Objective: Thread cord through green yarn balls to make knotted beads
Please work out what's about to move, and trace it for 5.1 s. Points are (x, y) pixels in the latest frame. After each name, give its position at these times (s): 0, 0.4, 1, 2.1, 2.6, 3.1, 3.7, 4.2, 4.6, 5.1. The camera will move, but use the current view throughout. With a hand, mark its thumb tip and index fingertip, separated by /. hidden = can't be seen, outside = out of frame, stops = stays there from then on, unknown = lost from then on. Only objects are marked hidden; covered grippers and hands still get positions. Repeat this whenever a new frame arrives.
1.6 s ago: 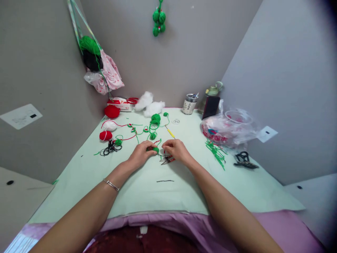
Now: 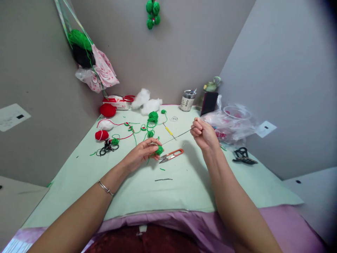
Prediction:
small green crocheted ball: (160, 150) (160, 149) (158, 148) (152, 141) (148, 136) (149, 137) (149, 138) (151, 140) (154, 142) (158, 147)
black cord with needle: (182, 134) (183, 133) (180, 130) (165, 163) (152, 146) (156, 146) (154, 145) (155, 148) (157, 146) (162, 146)
left hand: (159, 147)/(161, 146) (159, 152)/(162, 146) (160, 152)/(158, 144) (153, 145)/(153, 139) (151, 139)/(148, 133) (152, 140)/(149, 134) (153, 140)/(147, 138) (155, 142)/(149, 140) (158, 146)/(154, 141) (160, 150)/(159, 145)
right hand: (194, 117)/(200, 123) (195, 118)/(203, 123) (199, 116)/(200, 115) (175, 177)/(174, 175) (157, 150)/(158, 152) (156, 144)/(155, 147) (155, 145)/(154, 147) (154, 144)/(156, 146) (159, 141)/(158, 143) (164, 133)/(166, 137)

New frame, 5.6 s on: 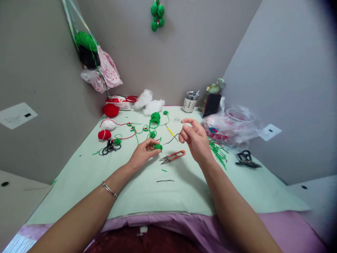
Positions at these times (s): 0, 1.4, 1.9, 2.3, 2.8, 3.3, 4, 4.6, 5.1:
small green crocheted ball: (158, 148) (157, 144) (162, 153) (157, 143) (155, 140) stops
black cord with needle: (172, 140) (163, 146) (174, 140) (176, 138) (161, 148) (159, 151) (159, 151) (158, 152) (156, 152)
left hand: (162, 150)/(160, 145) (159, 147)/(158, 142) (161, 158)/(165, 154) (160, 146)/(158, 140) (158, 144)/(155, 137) (157, 145)/(155, 138) stops
right hand: (184, 124)/(183, 123) (164, 139)/(162, 142) (185, 123)/(182, 124) (191, 130)/(189, 134) (164, 142)/(163, 145) (163, 146)/(161, 149) (163, 145)/(160, 147) (162, 145)/(160, 148) (158, 145)/(158, 148)

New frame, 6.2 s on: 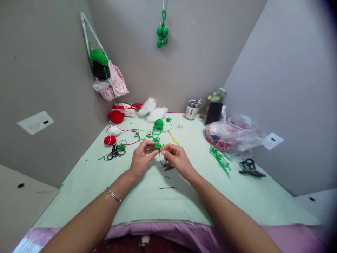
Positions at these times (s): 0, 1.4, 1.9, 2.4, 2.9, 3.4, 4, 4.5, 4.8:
small green crocheted ball: (157, 147) (168, 160) (167, 159) (165, 154) (160, 148) (160, 149) stops
black cord with needle: (160, 158) (172, 153) (174, 149) (178, 146) (166, 148) (166, 150) stops
left hand: (159, 150)/(155, 145) (168, 165)/(169, 159) (168, 164)/(171, 158) (166, 155)/(166, 151) (161, 151)/(160, 145) (162, 153)/(162, 147) (163, 154)/(162, 148) (164, 155)/(159, 150) (164, 155)/(160, 150)
right hand: (162, 152)/(160, 153) (175, 141)/(175, 144) (179, 137)/(179, 136) (186, 133)/(184, 133) (170, 148)/(167, 150) (170, 151)/(167, 153) (167, 151)/(167, 154) stops

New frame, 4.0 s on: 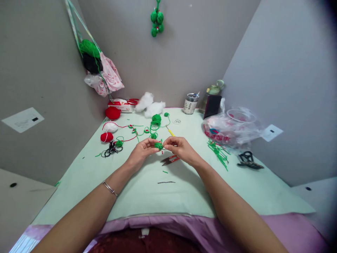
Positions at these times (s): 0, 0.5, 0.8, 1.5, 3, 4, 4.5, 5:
right hand: (164, 146)/(164, 149) (162, 146)/(163, 148) (162, 146)/(164, 148) (163, 146)/(163, 148) (165, 147)/(164, 149) (165, 145)/(165, 146) (162, 148)/(161, 148) (159, 150)/(156, 155)

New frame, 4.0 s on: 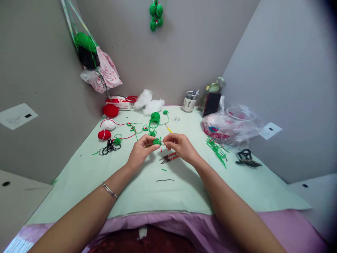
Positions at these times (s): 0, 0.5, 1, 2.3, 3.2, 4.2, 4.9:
black cord with needle: (163, 144) hidden hidden (151, 163) (150, 158) (151, 160) (148, 163)
left hand: (160, 145)/(155, 142) (162, 147)/(156, 144) (157, 150)/(156, 145) (159, 143)/(160, 138) (159, 146)/(160, 138) (163, 150)/(162, 142) (159, 144)/(162, 136)
right hand: (164, 143)/(164, 144) (161, 145)/(159, 146) (157, 148)/(154, 153) (156, 158)/(145, 157) (142, 176)/(136, 180) (144, 173)/(140, 178) (146, 172)/(141, 176)

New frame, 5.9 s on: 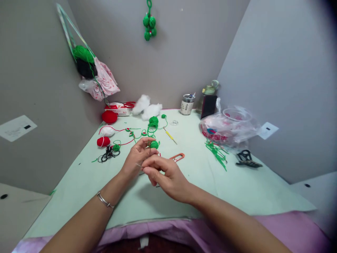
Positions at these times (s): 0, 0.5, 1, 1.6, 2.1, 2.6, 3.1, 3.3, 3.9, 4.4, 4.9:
small green crocheted ball: (154, 145) (152, 142) (149, 140) (148, 140) (150, 142) (152, 144) (155, 148) (160, 153) (159, 152) (159, 153) (154, 148)
black cord with needle: (148, 156) (153, 154) (155, 146) (155, 149) (154, 150) (155, 152) (159, 154) (165, 146) (164, 149) (170, 145) (159, 148)
left hand: (157, 149)/(154, 139) (154, 145)/(153, 138) (151, 144)/(150, 138) (151, 144)/(147, 138) (153, 145)/(148, 142) (154, 147)/(149, 144) (159, 151)/(157, 146) (162, 155)/(161, 150) (161, 153)/(161, 148) (162, 156)/(159, 150) (157, 152)/(153, 145)
right hand: (145, 169)/(142, 172) (159, 146)/(157, 149) (158, 148)/(155, 150) (157, 150)/(155, 154) (156, 151)/(155, 153) (155, 149)/(157, 151) (158, 147)/(158, 148) (166, 136)/(168, 139) (165, 138)/(164, 140) (175, 131)/(175, 131) (161, 148)/(156, 148)

